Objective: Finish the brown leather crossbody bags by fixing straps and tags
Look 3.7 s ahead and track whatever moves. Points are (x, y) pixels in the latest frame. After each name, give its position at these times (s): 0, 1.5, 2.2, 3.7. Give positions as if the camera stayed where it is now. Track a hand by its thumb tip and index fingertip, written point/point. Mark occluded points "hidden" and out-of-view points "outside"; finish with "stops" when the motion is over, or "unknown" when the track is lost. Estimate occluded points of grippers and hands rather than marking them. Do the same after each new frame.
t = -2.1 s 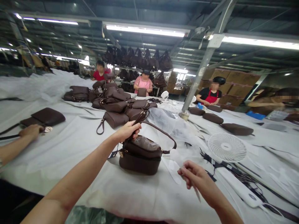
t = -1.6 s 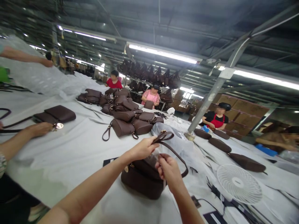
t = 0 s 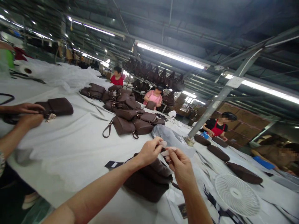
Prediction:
white paper tie strip: (166, 147) (165, 144) (165, 140) (156, 159)
left hand: (161, 146)/(164, 145) (164, 147)/(164, 151) (162, 154)/(168, 148) (158, 185)/(153, 189)
right hand: (168, 150)/(165, 151) (165, 146)/(165, 148) (167, 143)/(169, 134) (158, 170)/(153, 170)

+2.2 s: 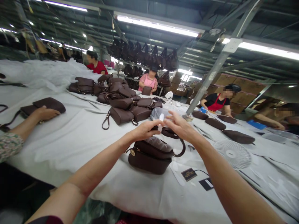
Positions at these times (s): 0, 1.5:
white paper tie strip: (161, 121) (155, 139)
left hand: (159, 133)/(164, 127) (159, 160)/(155, 165)
right hand: (163, 123)/(164, 114) (158, 149)/(153, 149)

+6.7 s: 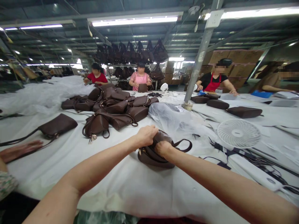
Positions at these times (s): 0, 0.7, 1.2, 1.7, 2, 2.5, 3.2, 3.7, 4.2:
brown leather crossbody bag: (156, 152) (158, 149) (164, 149) (166, 149) (164, 149) (163, 148) (163, 157) (161, 160) (165, 164)
left hand: (151, 138)/(155, 135) (158, 150)/(150, 147) (162, 155)/(157, 148) (176, 140)/(179, 137) (158, 131)/(160, 131) (169, 150)/(174, 148) (168, 157)/(175, 152) (176, 157)/(175, 161) (166, 147)/(166, 153)

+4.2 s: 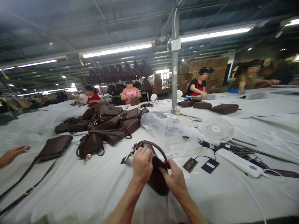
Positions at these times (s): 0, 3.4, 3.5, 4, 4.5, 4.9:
brown leather crossbody bag: (153, 169) (158, 166) (158, 167) (159, 170) (161, 171) (165, 169)
left hand: (152, 153)/(153, 158) (151, 162)/(156, 156) (152, 163)/(157, 157) (154, 163)/(159, 157) (154, 163)/(157, 156) (162, 169)/(162, 159)
right hand: (162, 166)/(164, 166) (158, 156)/(156, 159) (159, 155)/(157, 158) (159, 159)/(157, 154) (159, 159)/(159, 161) (158, 163)/(159, 167)

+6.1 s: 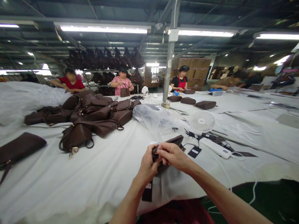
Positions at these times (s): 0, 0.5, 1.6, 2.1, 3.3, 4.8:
brown leather crossbody bag: (166, 154) (161, 156) (152, 160) (152, 162) (165, 159) (160, 161)
left hand: (160, 157)/(158, 147) (150, 161)/(153, 156) (144, 150)/(140, 146) (138, 153)/(139, 144) (155, 162)/(154, 152) (154, 168)/(157, 150)
right hand: (158, 152)/(160, 156) (148, 161)/(150, 166) (167, 158)/(161, 148) (164, 152)/(156, 143) (159, 155)/(159, 157) (159, 153)/(163, 165)

